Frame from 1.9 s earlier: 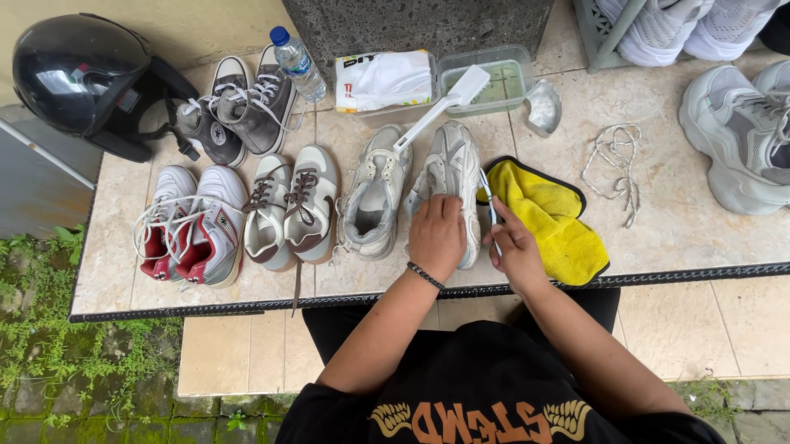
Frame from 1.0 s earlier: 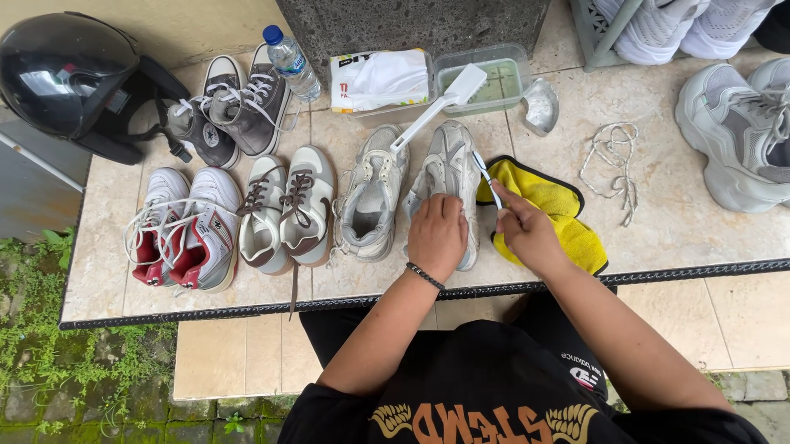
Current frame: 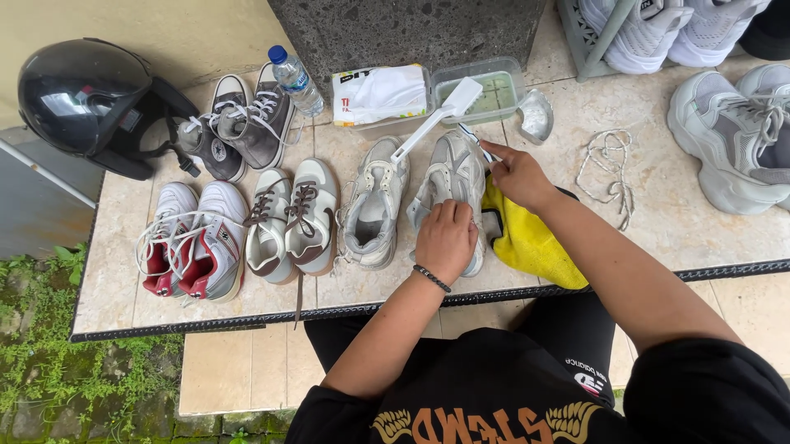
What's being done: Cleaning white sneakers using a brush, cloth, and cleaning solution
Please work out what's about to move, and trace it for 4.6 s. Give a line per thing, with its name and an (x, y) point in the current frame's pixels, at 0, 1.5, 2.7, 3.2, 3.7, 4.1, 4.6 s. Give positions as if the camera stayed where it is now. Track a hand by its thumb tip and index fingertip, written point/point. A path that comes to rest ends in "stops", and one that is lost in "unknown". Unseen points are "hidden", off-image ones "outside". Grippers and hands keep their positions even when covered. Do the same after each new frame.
blue and white toothbrush: (479, 144) (485, 161) (489, 168) (482, 151) (479, 146) (495, 183) (490, 164)
right hand: (497, 166)/(482, 146) (510, 186)/(493, 165) (510, 194)/(496, 171) (498, 173)/(486, 151) (496, 166)/(484, 146) (517, 210)/(504, 185) (510, 191)/(497, 168)

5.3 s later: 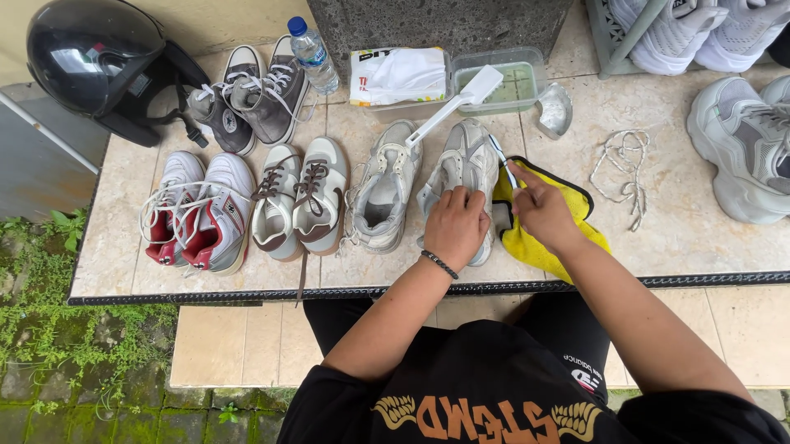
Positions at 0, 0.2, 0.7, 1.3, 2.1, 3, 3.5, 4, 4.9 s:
blue and white toothbrush: (505, 163) (511, 199) (510, 183) (506, 185) (505, 235) (506, 179) (516, 251) (500, 203) (497, 228)
right hand: (521, 194)/(513, 166) (528, 233)/(520, 203) (521, 219)/(516, 188) (514, 219)/(510, 188) (512, 268)/(510, 237) (512, 211)/(511, 181) (526, 288)/(523, 254) (510, 239)/(507, 207) (510, 262)/(504, 231)

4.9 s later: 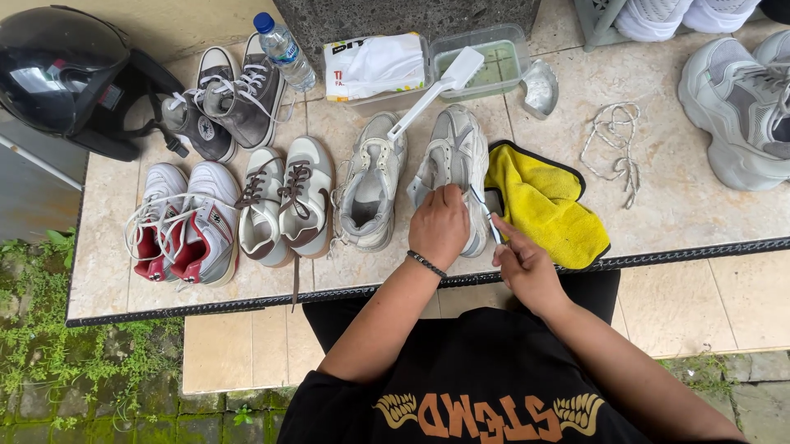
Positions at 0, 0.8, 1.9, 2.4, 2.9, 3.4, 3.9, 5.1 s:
blue and white toothbrush: (488, 216) (498, 164) (494, 224) (498, 223) (497, 235) (498, 244) (503, 247) (495, 216)
left hand: (457, 203)/(455, 200) (449, 202)/(447, 199) (465, 205)/(468, 188) stops
right hand: (503, 250)/(495, 219) (510, 197)/(504, 163) (507, 252)/(500, 225) (508, 252)/(504, 226) (507, 263)/(501, 239) (508, 272)/(502, 245) (511, 279)/(505, 251) (504, 245)/(500, 220)

